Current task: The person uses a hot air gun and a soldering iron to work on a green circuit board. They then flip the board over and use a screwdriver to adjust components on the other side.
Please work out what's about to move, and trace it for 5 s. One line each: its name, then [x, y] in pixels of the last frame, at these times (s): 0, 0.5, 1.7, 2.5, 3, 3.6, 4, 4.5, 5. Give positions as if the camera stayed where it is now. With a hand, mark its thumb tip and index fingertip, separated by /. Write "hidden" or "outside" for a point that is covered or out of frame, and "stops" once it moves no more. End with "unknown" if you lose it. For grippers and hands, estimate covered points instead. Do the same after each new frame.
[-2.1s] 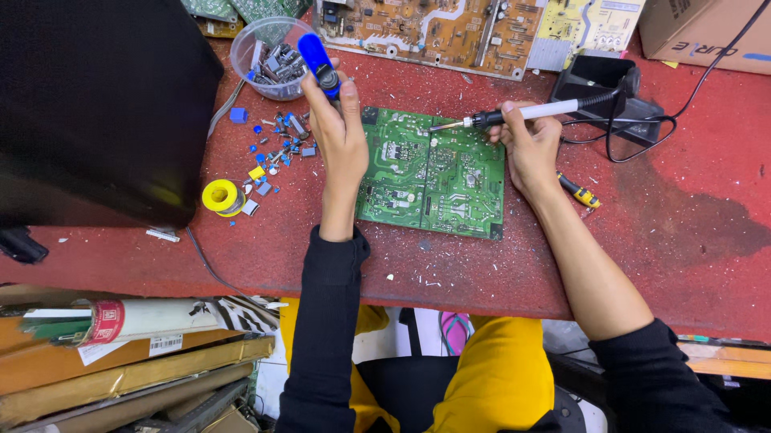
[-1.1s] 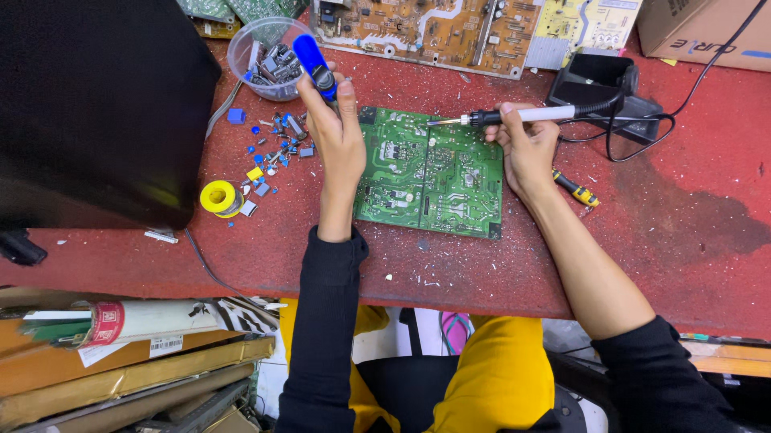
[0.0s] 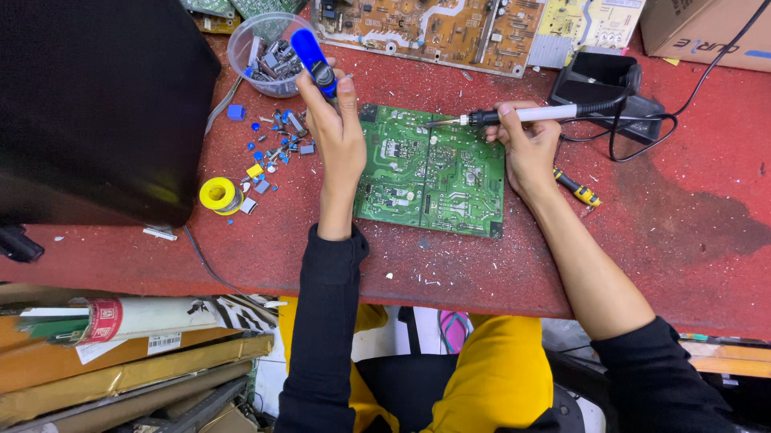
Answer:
blue and silver desoldering pump: [319, 71] [318, 70] [319, 70] [320, 70] [319, 71] [317, 71] [316, 71] [308, 74] [332, 90]

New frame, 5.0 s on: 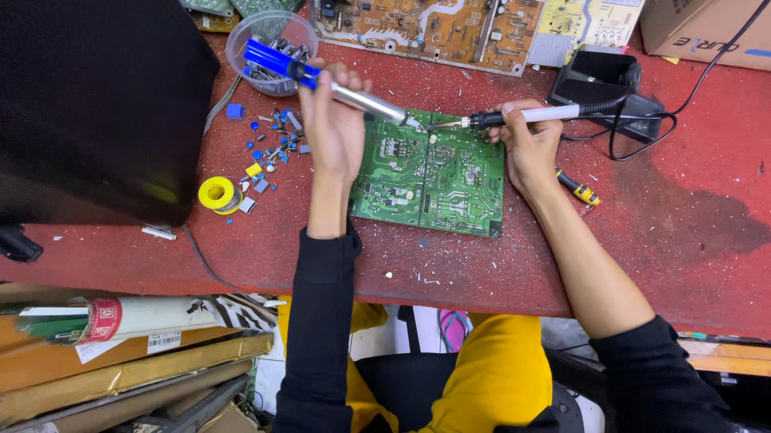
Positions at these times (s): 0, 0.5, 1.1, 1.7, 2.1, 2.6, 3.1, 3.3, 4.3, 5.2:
blue and silver desoldering pump: [331, 88] [374, 84] [395, 89] [327, 94] [329, 93] [322, 84] [341, 83] stops
left hand: [326, 75]/[324, 63] [394, 92]/[389, 72] [414, 102]/[413, 91] [348, 114]/[336, 106] [330, 115]/[335, 117] [323, 89]/[311, 103] [354, 84]/[333, 75] stops
right hand: [506, 106]/[506, 111] [520, 100]/[517, 105] [519, 101]/[515, 106] [506, 106]/[506, 109] stops

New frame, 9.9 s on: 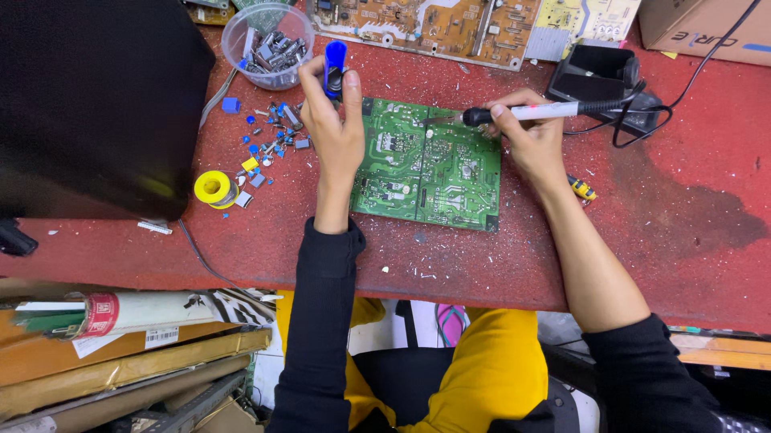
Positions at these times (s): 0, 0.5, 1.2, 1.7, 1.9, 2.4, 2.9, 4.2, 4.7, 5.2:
blue and silver desoldering pump: [334, 73] [333, 74] [330, 72] [330, 73] [330, 71] [332, 71] [332, 71] [291, 81] [361, 80] [376, 75]
white and black soldering iron: [528, 112] [527, 105] [528, 108] [527, 111] [528, 112] [530, 110] [527, 114] [528, 113] [550, 106] [544, 108]
left hand: [348, 76]/[336, 71] [346, 76]/[334, 68] [343, 75]/[331, 67] [344, 74]/[332, 68] [344, 75]/[332, 69] [345, 74]/[333, 66] [344, 74]/[335, 69] [320, 81]/[299, 64] [373, 85]/[372, 64] [391, 81]/[390, 69]
right hand: [493, 105]/[491, 108] [498, 98]/[499, 102] [501, 100]/[497, 105] [500, 101]/[497, 107] [499, 101]/[496, 107] [500, 101]/[498, 107] [497, 103]/[496, 109] [501, 102]/[497, 109] [524, 92]/[521, 99] [518, 95]/[515, 101]

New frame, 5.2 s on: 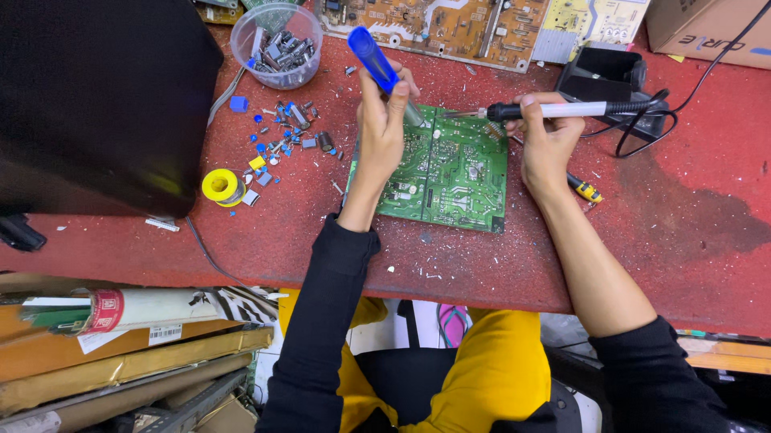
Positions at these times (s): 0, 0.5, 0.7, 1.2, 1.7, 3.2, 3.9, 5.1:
blue and silver desoldering pump: [385, 76] [355, 65] [336, 74] [333, 81] [334, 73] [337, 105] [318, 140] [318, 140]
white and black soldering iron: [552, 111] [550, 111] [550, 110] [548, 112] [630, 95] [704, 76] stops
green and brown circuit board: [431, 165] [431, 165] [431, 165] [431, 165] [431, 165] [431, 165] [431, 165] [448, 114]
left hand: [401, 82]/[399, 69] [364, 79]/[354, 60] [352, 80]/[342, 83] [342, 73]/[316, 85] [358, 72]/[333, 66] [336, 102]/[322, 91] [363, 111]/[340, 122] [349, 86]/[355, 71]
right hand: [526, 97]/[522, 103] [525, 98]/[520, 104] [524, 97]/[519, 104] [522, 100]/[520, 106] [614, 72]/[606, 79] [699, 70]/[724, 81] [706, 87]/[719, 78] [546, 97]/[556, 76]

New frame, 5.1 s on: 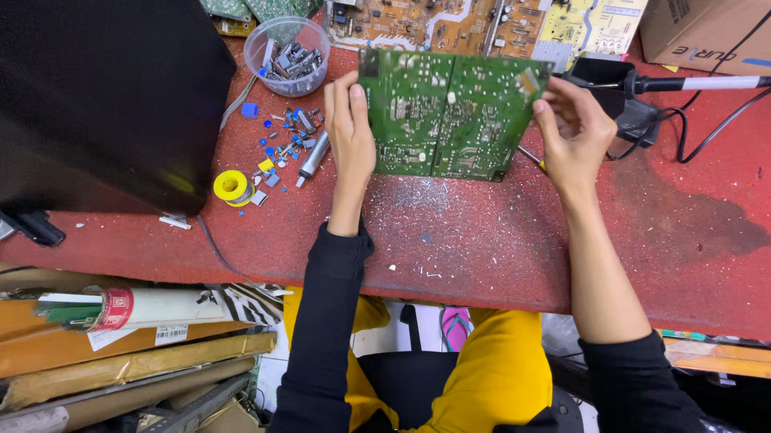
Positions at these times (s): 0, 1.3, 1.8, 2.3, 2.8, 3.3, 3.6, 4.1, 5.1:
green and brown circuit board: [446, 115] [448, 109] [450, 108] [450, 109] [462, 136] [455, 96] [438, 89] [444, 95] [452, 99]
left hand: [352, 91]/[359, 77] [375, 93]/[363, 72] [366, 92]/[361, 70] [371, 91]/[365, 71] [363, 91]/[389, 102] [371, 101]/[371, 81] [361, 93]/[355, 70] [389, 98]/[368, 76] [390, 97]/[369, 67]
right hand: [539, 100]/[548, 81] [536, 98]/[549, 85] [536, 98]/[548, 85] [521, 108]/[535, 92] [532, 147]/[524, 152] [533, 99]/[566, 77] [515, 108]/[517, 92] [512, 111]/[522, 102] [518, 103]/[531, 70]

